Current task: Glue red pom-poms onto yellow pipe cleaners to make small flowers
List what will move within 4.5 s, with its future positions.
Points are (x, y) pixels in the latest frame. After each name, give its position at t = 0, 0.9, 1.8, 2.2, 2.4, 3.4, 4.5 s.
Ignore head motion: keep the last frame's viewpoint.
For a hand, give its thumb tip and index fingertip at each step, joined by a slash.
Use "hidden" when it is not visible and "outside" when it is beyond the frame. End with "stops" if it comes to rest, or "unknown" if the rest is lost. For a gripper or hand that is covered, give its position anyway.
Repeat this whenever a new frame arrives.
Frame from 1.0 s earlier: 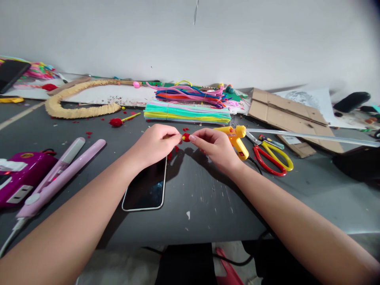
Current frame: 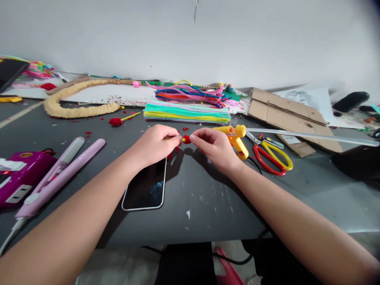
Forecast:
yellow pipe cleaner flower with red head: (183, 139) (183, 138) (183, 138) (182, 138) (183, 138) (186, 139) (178, 130)
left hand: (182, 139)/(177, 149) (185, 140)/(181, 146) (184, 140)/(181, 145) (184, 139)/(180, 146) (184, 139)/(179, 147) (186, 139)/(183, 148) (190, 142)/(185, 128)

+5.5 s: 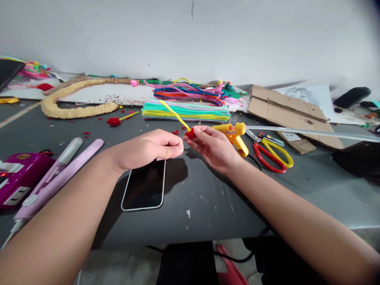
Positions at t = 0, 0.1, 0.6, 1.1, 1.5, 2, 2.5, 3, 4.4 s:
yellow pipe cleaner flower with red head: (180, 120) (180, 120) (178, 123) (181, 125) (177, 122) (167, 119) (173, 122) (178, 131) (180, 133)
yellow hot glue gun: (235, 132) (235, 132) (235, 132) (235, 132) (235, 132) (235, 132) (226, 133) (220, 133) (218, 139)
left hand: (187, 152)/(169, 161) (186, 148)/(165, 159) (183, 123)/(182, 121) (186, 125)/(185, 127) (182, 119)/(179, 123) (173, 114)/(169, 119) (180, 125)/(174, 124) (184, 133)/(182, 133) (186, 134)/(181, 133)
right hand: (195, 127)/(195, 132) (195, 127)/(195, 132) (191, 132)/(190, 133) (191, 132)/(189, 134) (197, 122)/(191, 132) (197, 164)/(215, 169) unknown

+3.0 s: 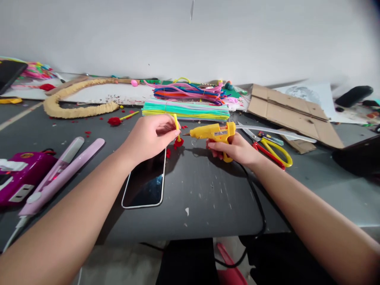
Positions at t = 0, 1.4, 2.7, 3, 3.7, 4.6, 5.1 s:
yellow pipe cleaner flower with red head: (178, 131) (179, 132) (169, 124) (164, 121) (162, 119) (166, 122) (173, 127)
yellow hot glue gun: (218, 133) (217, 139) (233, 131) stops
left hand: (183, 133)/(181, 132) (185, 134)/(180, 133) (171, 125)/(171, 123) (167, 122)/(165, 120) (164, 121)/(164, 120) (171, 123)/(168, 123) (178, 129)/(175, 127)
right hand: (210, 144)/(212, 147) (210, 151)/(210, 153) (220, 140)/(229, 144) (234, 146)/(251, 145) (182, 129)/(181, 131) (195, 143)/(192, 145) (198, 148)/(191, 149)

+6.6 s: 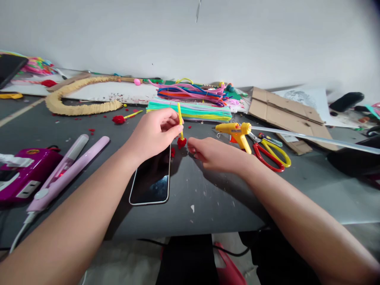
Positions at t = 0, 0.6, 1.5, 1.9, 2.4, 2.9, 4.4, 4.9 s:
small red fuzzy piece: hidden hidden (198, 149) (197, 145) (195, 137) (196, 135) (193, 139) hidden
left hand: (184, 129)/(183, 128) (186, 129)/(184, 128) (186, 130)/(183, 129) (188, 130)/(184, 130) (193, 131)/(187, 132) stops
right hand: (201, 157)/(193, 156) (198, 148)/(196, 148) (201, 149)/(203, 152) (198, 145)/(200, 148) (195, 135)/(197, 141) (197, 133)/(199, 139) (191, 138)/(195, 146) (189, 140)/(195, 147)

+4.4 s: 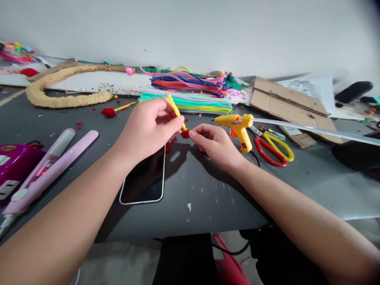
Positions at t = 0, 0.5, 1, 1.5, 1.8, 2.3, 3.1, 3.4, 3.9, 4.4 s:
small red fuzzy piece: (188, 132) hidden hidden hidden hidden (194, 126) (193, 125) (192, 127) hidden hidden
left hand: (189, 120)/(182, 122) (187, 119)/(180, 120) (185, 117)/(179, 118) (186, 116)/(181, 117) (185, 116)/(180, 117) (186, 115)/(180, 117) (180, 115)/(179, 117) (181, 117)/(180, 117) stops
right hand: (186, 131)/(191, 140) (184, 133)/(191, 141) (190, 132)/(190, 131) (189, 133)/(191, 127) (188, 135)/(193, 132) (192, 130)/(197, 132) (194, 127)/(196, 132) (191, 130)/(194, 133) (189, 132)/(192, 135) (189, 132)/(192, 135)

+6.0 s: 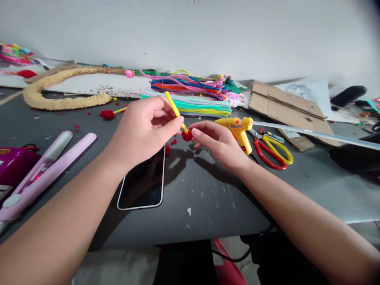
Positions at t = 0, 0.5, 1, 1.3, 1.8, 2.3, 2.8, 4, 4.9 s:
yellow pipe cleaner flower with red head: (179, 118) (181, 122) (181, 121) (180, 120) (183, 123) (178, 119) (168, 113) (161, 110) (174, 114)
left hand: (183, 121)/(182, 122) (185, 124)/(184, 123) (185, 123)/(184, 123) (184, 123)/(182, 122) (188, 126)/(184, 125) (183, 121)/(180, 121) (173, 115)/(170, 115) (168, 112)/(162, 114) (181, 117)/(175, 119)
right hand: (191, 133)/(188, 132) (190, 138)/(185, 134) (190, 141)/(184, 136) (190, 140)/(184, 134) (188, 139)/(185, 137) (186, 148)/(183, 136) (191, 128)/(192, 139) (191, 135)/(190, 139) (193, 137)/(196, 144)

